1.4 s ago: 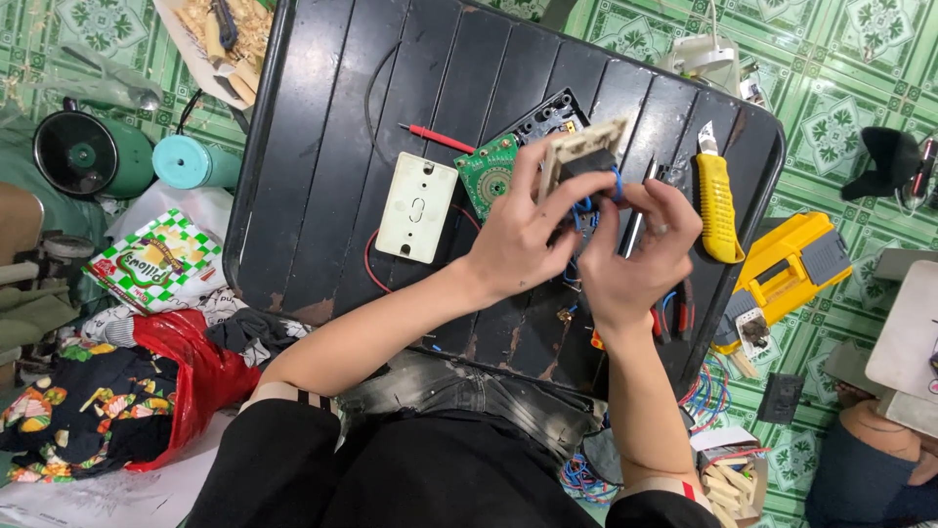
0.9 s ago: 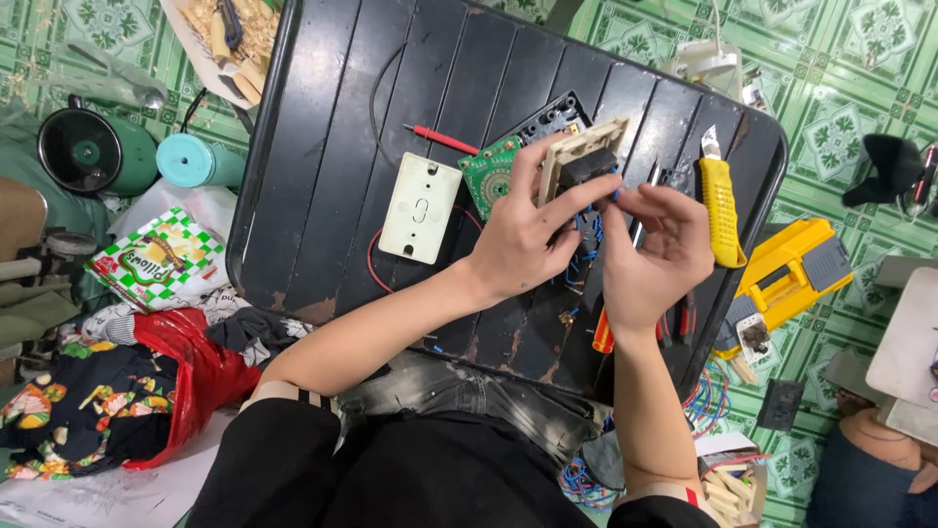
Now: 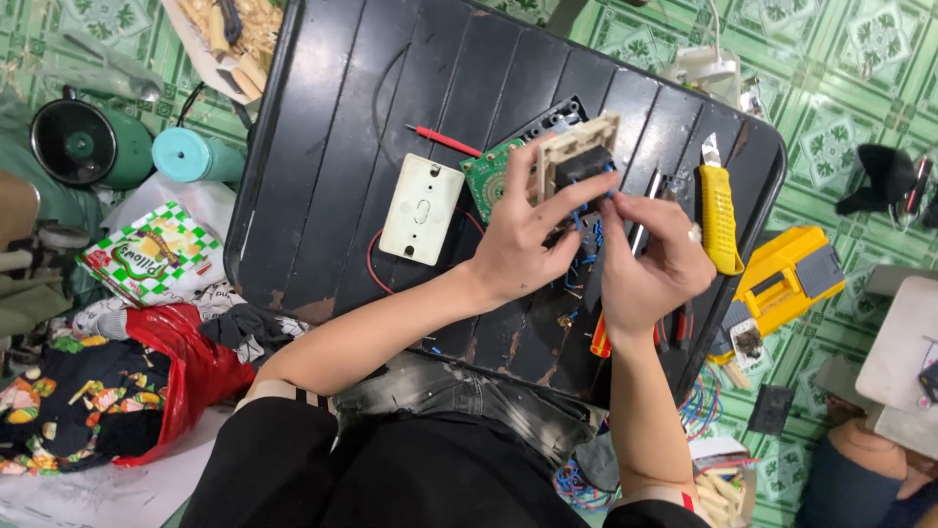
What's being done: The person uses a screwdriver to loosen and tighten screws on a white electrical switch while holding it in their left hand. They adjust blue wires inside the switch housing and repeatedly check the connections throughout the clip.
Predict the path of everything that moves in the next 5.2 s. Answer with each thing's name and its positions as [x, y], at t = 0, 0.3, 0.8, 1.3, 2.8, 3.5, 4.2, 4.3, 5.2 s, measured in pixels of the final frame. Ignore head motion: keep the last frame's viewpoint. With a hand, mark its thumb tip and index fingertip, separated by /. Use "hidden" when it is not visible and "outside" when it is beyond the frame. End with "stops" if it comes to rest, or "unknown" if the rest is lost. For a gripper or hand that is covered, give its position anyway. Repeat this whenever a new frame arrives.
white electrical switch with blue wires: [577, 164] [577, 161] [587, 189] [583, 179] [584, 203] [586, 187] [588, 195] [592, 190] [581, 188]
left hand: [570, 211]/[616, 182] [573, 209]/[612, 179] [596, 232]/[617, 214] [593, 219]/[616, 203] [594, 224]/[624, 228] [591, 219]/[621, 213] [590, 221]/[626, 221] [591, 221]/[628, 217] [583, 222]/[606, 216]
right hand: [601, 196]/[617, 199] [606, 196]/[616, 193] [605, 223]/[628, 226] [608, 220]/[626, 207] [619, 231]/[620, 235] [616, 225]/[619, 220] [615, 228]/[614, 224] [617, 228]/[615, 222] [617, 216]/[627, 212]

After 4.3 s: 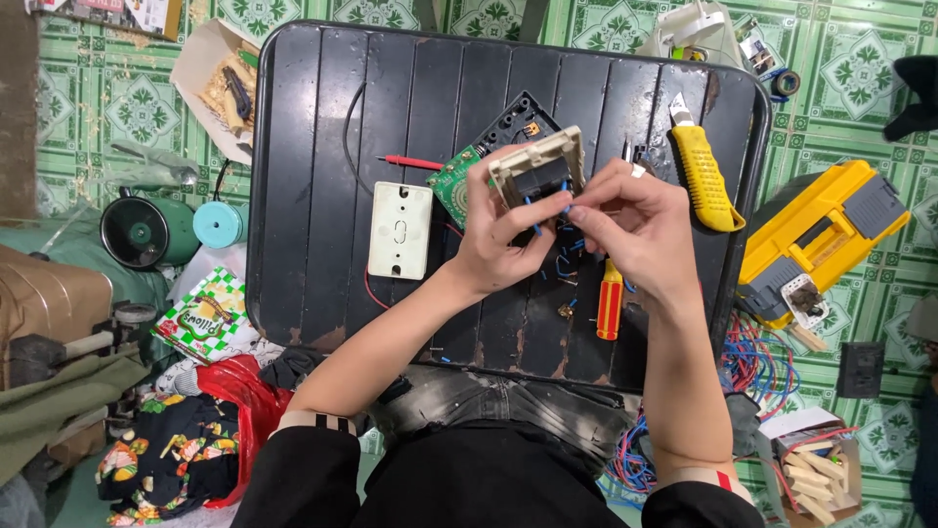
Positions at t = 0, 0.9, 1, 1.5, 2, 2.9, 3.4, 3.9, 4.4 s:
white electrical switch with blue wires: [538, 177] [524, 178] [521, 181] [516, 169] [517, 178] [510, 173] [522, 169] [513, 175] [508, 178]
left hand: [549, 207]/[569, 196] [543, 210]/[552, 199] [541, 210]/[552, 205] [542, 200]/[547, 184] [540, 205]/[546, 197] [530, 202]/[524, 184] [537, 202]/[536, 178] [541, 206]/[530, 187] [540, 207]/[530, 191]
right hand: [573, 208]/[570, 204] [564, 197]/[568, 192] [562, 202]/[571, 193] [548, 198]/[558, 187] [563, 193]/[561, 197] [549, 193]/[539, 196] [560, 190]/[553, 193] [549, 191]/[550, 194] [549, 192]/[548, 200]

